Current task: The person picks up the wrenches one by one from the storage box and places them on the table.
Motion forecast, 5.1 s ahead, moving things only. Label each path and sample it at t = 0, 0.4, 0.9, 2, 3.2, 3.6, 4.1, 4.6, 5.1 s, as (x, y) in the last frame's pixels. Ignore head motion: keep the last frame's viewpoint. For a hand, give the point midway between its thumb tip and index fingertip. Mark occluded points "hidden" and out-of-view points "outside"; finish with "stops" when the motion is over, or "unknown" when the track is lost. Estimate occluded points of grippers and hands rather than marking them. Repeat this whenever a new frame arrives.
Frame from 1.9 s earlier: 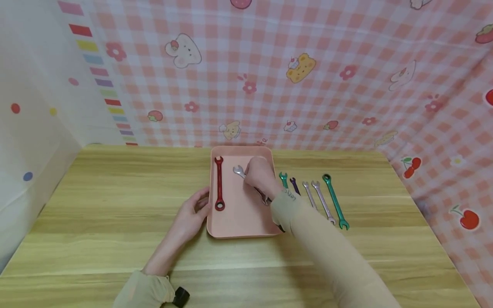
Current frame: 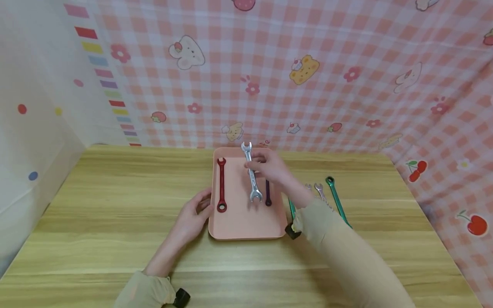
large silver open-end wrench: (251, 172) (269, 174) (290, 185) (345, 179) (357, 201) (356, 205) (354, 205) stops
right hand: (246, 160) (264, 160) (286, 167) (339, 167) (349, 189) (347, 192) (346, 193) (345, 193) (337, 180)

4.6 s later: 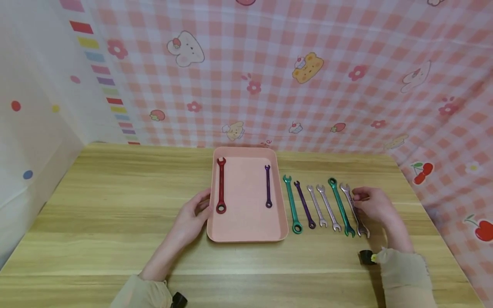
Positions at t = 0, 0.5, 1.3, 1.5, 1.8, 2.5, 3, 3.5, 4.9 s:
small purple ratchet wrench: (268, 186) (268, 186) (268, 186) (268, 186) (268, 186) (268, 186) (268, 190) (252, 187) (243, 180)
right hand: (348, 196) (340, 182) (295, 167) (280, 165) (271, 164) (254, 162) (256, 166) (243, 166) (243, 164)

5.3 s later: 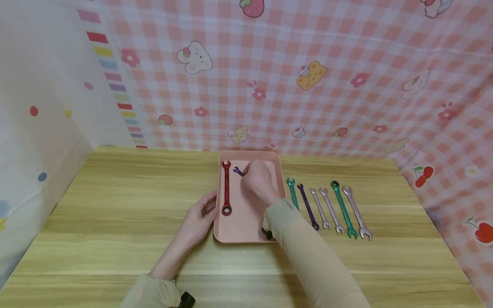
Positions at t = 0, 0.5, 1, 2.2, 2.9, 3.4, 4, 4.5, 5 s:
small purple ratchet wrench: (250, 180) (249, 183) (246, 184) (287, 197) (326, 197) (361, 199) (374, 208) (371, 210) (370, 212)
right hand: (246, 178) (244, 178) (239, 175) (280, 181) (319, 182) (351, 184) (363, 194) (361, 198) (359, 199)

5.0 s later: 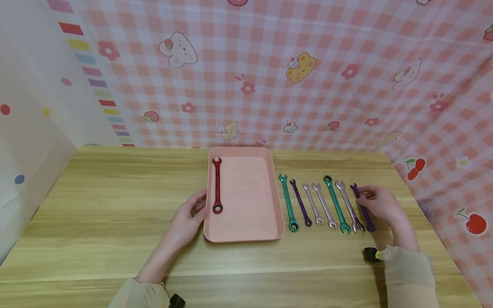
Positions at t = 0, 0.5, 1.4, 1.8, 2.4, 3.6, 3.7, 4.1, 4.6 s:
right hand: (352, 194) (351, 189) (303, 169) (280, 172) (242, 170) (214, 168) (213, 171) (215, 167) (217, 174)

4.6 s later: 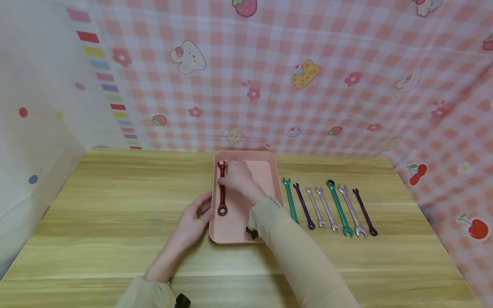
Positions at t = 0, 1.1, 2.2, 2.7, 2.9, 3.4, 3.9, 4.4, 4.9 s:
red ratchet wrench: (223, 187) (235, 182) (255, 184) (284, 194) (289, 195) (311, 197) (335, 200) (358, 198) (376, 201)
right hand: (222, 177) (228, 174) (247, 169) (277, 178) (282, 179) (302, 181) (326, 183) (348, 182) (366, 186)

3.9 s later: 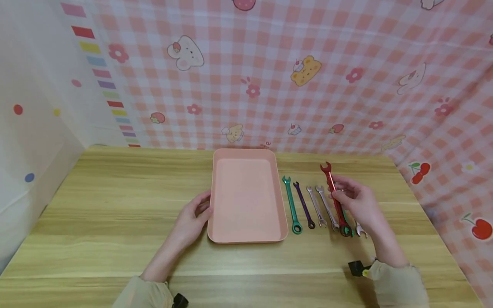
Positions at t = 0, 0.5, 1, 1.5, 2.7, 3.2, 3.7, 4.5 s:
red ratchet wrench: (336, 199) (359, 197) (378, 200) (381, 205) (376, 209) stops
right hand: (326, 182) (349, 181) (367, 185) (371, 190) (367, 195) stops

